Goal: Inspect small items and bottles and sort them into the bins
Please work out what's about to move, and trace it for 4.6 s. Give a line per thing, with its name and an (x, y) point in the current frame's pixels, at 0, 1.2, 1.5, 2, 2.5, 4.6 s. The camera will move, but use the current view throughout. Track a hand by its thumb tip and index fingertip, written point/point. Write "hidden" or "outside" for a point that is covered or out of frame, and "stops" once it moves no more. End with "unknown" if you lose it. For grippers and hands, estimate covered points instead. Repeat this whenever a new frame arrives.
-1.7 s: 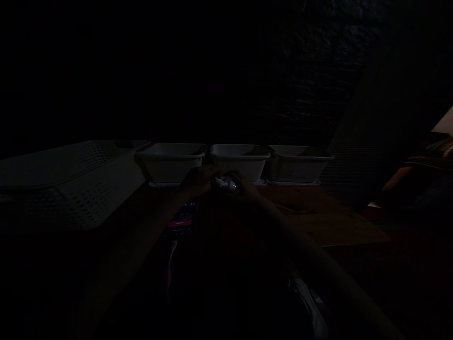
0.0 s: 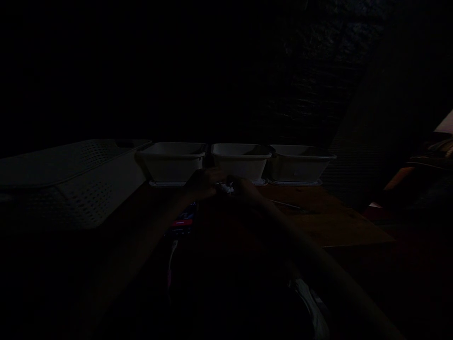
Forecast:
left hand: (216, 185)/(226, 184) (231, 185)/(231, 180) (231, 188)/(231, 182) (233, 191)/(232, 184) (225, 189)/(232, 181) (228, 195)/(234, 193)

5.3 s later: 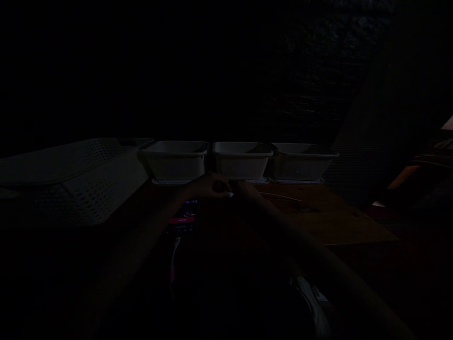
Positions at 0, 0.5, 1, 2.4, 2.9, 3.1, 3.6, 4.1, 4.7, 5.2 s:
small white spray pump with thin tube: (229, 194) (227, 194) (228, 194) (230, 193) (230, 192) (231, 192) (231, 192) (229, 193) (229, 186) (224, 177)
left hand: (228, 196)/(232, 192) (224, 197)/(229, 192) (224, 198)/(230, 193) (227, 196)/(234, 192) (227, 195)/(235, 191) (227, 194)/(236, 191) (228, 194)/(236, 191) (225, 194)/(235, 192) (227, 191)/(236, 186) (219, 175)/(225, 172)

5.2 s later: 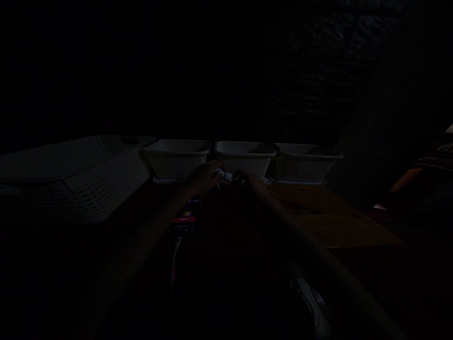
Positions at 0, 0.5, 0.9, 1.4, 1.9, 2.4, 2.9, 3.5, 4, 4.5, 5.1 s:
left hand: (221, 174)/(227, 172) (229, 185)/(231, 174) (228, 186)/(232, 177) (225, 186)/(232, 176) (227, 186)/(234, 177) (226, 183)/(232, 176) (226, 182)/(228, 179) stops
right hand: (236, 184)/(235, 177) (236, 182)/(234, 181) (235, 186)/(234, 184) (235, 186)/(234, 184) (233, 188)/(232, 183) (235, 178)/(238, 180) (237, 173)/(241, 180) (249, 164)/(254, 177) (254, 163)/(257, 175) (256, 164)/(259, 177) (234, 181)/(232, 175)

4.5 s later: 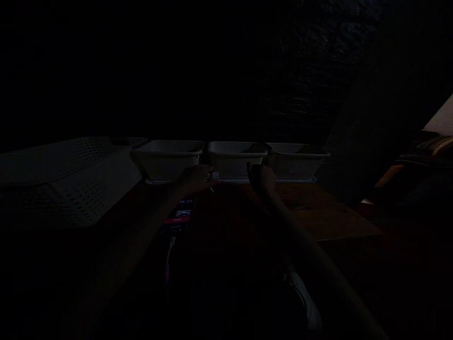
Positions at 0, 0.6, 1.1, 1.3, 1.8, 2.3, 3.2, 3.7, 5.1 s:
small white spray pump with thin tube: (214, 177) (213, 175) (205, 172) (206, 171) (206, 171) (206, 167) (207, 173) (209, 178) (204, 174)
left hand: (219, 182)/(217, 174) (216, 181)/(217, 172) (211, 177)/(210, 171) (212, 176)/(211, 171) (212, 175)/(214, 168) (213, 169)/(216, 162) (212, 177)/(215, 173) (215, 180)/(216, 178) (215, 175)/(209, 175)
right hand: (248, 163)/(252, 176) (227, 180)/(225, 174) (247, 172)/(247, 174) (248, 171)/(247, 172) (241, 174)/(237, 179) (239, 169)/(232, 176) (234, 180)/(230, 179) (235, 179)/(230, 180) (245, 169)/(242, 171)

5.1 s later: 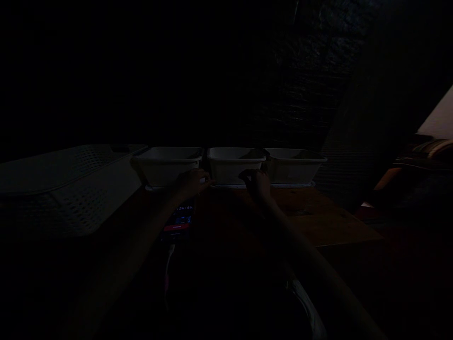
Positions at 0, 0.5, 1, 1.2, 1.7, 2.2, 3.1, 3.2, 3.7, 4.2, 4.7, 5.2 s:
small white spray pump with thin tube: (203, 180) (202, 180) (204, 177) (204, 177) (207, 179) (216, 182) (222, 181) stops
left hand: (214, 181)/(209, 181) (213, 181)/(208, 182) (215, 178)/(211, 178) (215, 178)/(213, 177) (214, 180)/(216, 178) (219, 189)/(223, 179) (222, 185)/(221, 178) stops
right hand: (244, 175)/(241, 177) (250, 179)/(246, 179) (245, 185)/(241, 182) (242, 188)/(239, 183) (239, 186)/(237, 183) (232, 187)/(228, 187) (228, 189)/(228, 179) (229, 188)/(229, 179) (225, 190)/(227, 182) (225, 190)/(229, 181) (228, 189)/(231, 180) (229, 187)/(230, 181)

